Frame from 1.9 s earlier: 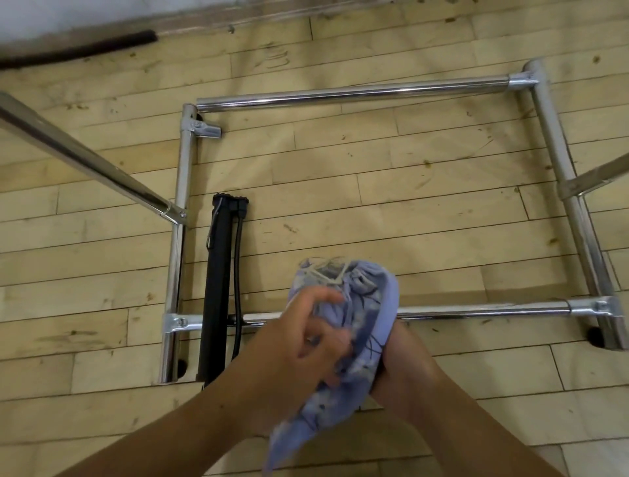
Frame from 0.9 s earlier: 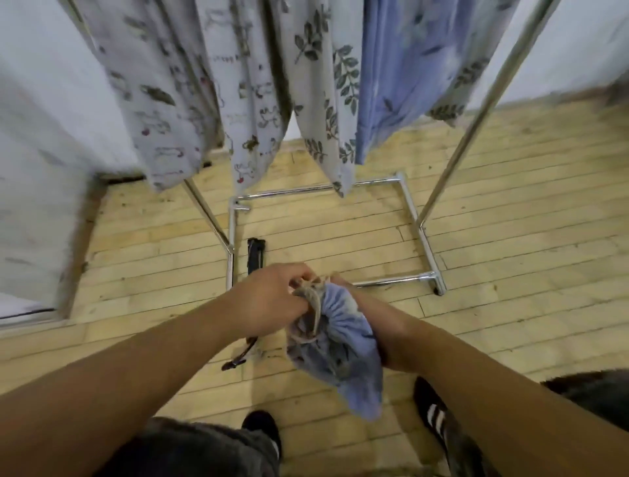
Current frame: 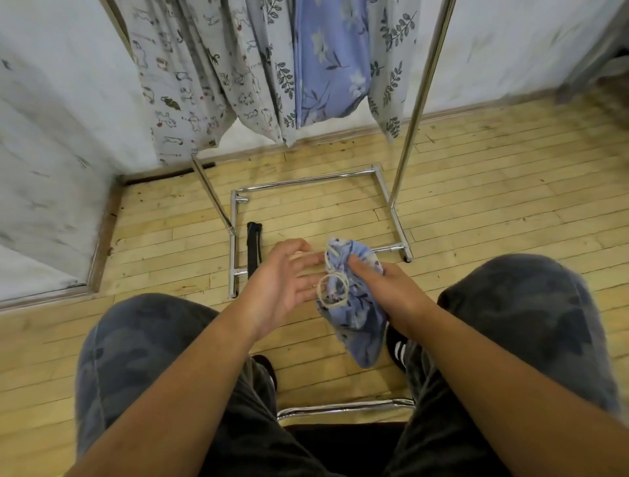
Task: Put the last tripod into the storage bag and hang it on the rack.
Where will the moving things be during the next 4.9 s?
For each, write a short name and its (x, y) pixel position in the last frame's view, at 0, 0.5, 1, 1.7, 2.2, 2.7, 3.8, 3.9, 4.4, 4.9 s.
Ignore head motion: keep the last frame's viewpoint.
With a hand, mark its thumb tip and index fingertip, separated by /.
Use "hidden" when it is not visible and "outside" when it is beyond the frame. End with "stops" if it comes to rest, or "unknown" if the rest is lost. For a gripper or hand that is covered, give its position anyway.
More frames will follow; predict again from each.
blue floral drawstring bag: (352, 303) (343, 304) (328, 293) (343, 295) (337, 286) (333, 291) (234, 250) (226, 246) (216, 270) (216, 274)
left hand: (314, 244)/(318, 251) (340, 281)/(341, 266) (286, 260)/(288, 269) (317, 287)/(325, 276) (306, 280)/(312, 260) (324, 280)/(331, 257) (224, 233)/(234, 211) (210, 234)/(221, 219) (206, 264)/(198, 249) (209, 278)/(203, 256)
right hand: (345, 254)/(339, 276) (338, 295)/(335, 288) (366, 287)/(375, 280) (374, 288)/(368, 285) (372, 268)/(378, 267) (361, 287)/(333, 276) (270, 258)/(256, 249) (256, 254)/(242, 244) (248, 267)/(243, 265) (244, 285)/(253, 283)

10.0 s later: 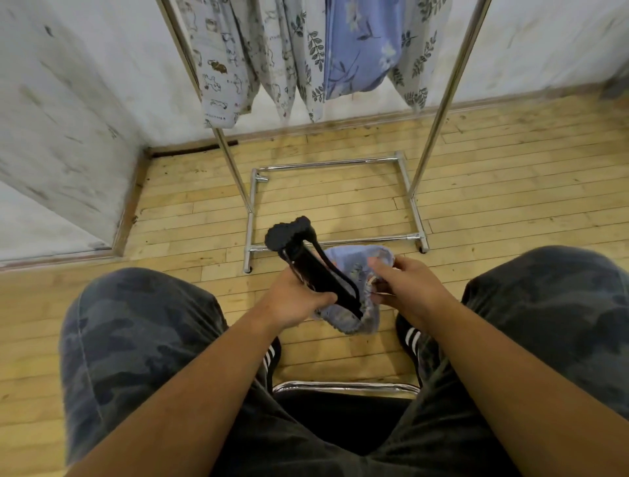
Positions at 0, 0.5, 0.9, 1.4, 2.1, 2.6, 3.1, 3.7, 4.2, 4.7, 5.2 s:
blue floral drawstring bag: (356, 288) (351, 284) (341, 280) (356, 306) (355, 299) (333, 308) (351, 308) (349, 315) (338, 308) (346, 304) (355, 308)
black pump-like tripod with hose: (314, 268) (340, 259) (340, 260) (364, 268) (373, 260) (340, 273) (335, 284) (338, 290) (356, 287) (361, 288) (362, 299)
left hand: (336, 296)/(337, 277) (335, 279)/(342, 255) (326, 283)/(336, 258) (322, 290)/(349, 267) (318, 298)/(335, 275) (334, 288)/(334, 252) (340, 295)/(339, 282) (345, 294)/(358, 281) (323, 278)/(325, 262) (336, 271)/(327, 290) (365, 269)/(373, 282)
right hand: (372, 260)/(366, 268) (363, 269)/(360, 265) (368, 255)/(367, 256) (374, 235)/(368, 262) (376, 236)/(371, 234) (355, 267)/(340, 250) (363, 270)/(336, 257) (336, 287)/(344, 258) (346, 290)/(357, 279) (349, 293)/(368, 283) (353, 300)/(371, 284)

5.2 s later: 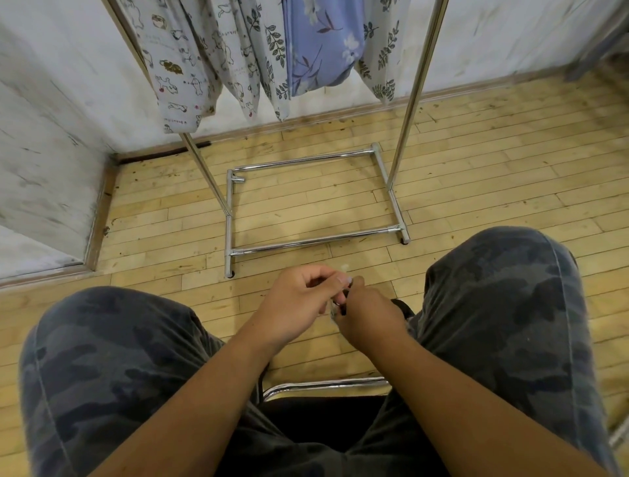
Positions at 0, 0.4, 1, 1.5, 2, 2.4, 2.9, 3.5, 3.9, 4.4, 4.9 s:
blue floral drawstring bag: (336, 311) (324, 320) (324, 314) (304, 332) (333, 336) (320, 327) (363, 343) (318, 211) (445, 100) outside outside
black pump-like tripod with hose: (344, 299) (333, 291) (321, 294) (333, 292) (325, 296) (312, 313) (338, 303) (313, 179) outside outside outside
left hand: (343, 271)/(351, 284) (334, 286)/(340, 280) (310, 279)/(319, 278) (317, 273)/(327, 260) (316, 261)/(318, 262) (330, 278)/(327, 275) (336, 261)/(339, 261) (328, 143)/(338, 126) outside outside outside
right hand: (335, 301)/(352, 283) (324, 295)/(331, 268) (333, 282)/(319, 252) (307, 303)/(309, 271) (305, 312)/(316, 287) (307, 297)/(312, 279) (330, 271)/(325, 294) (325, 122)/(320, 146) outside outside outside

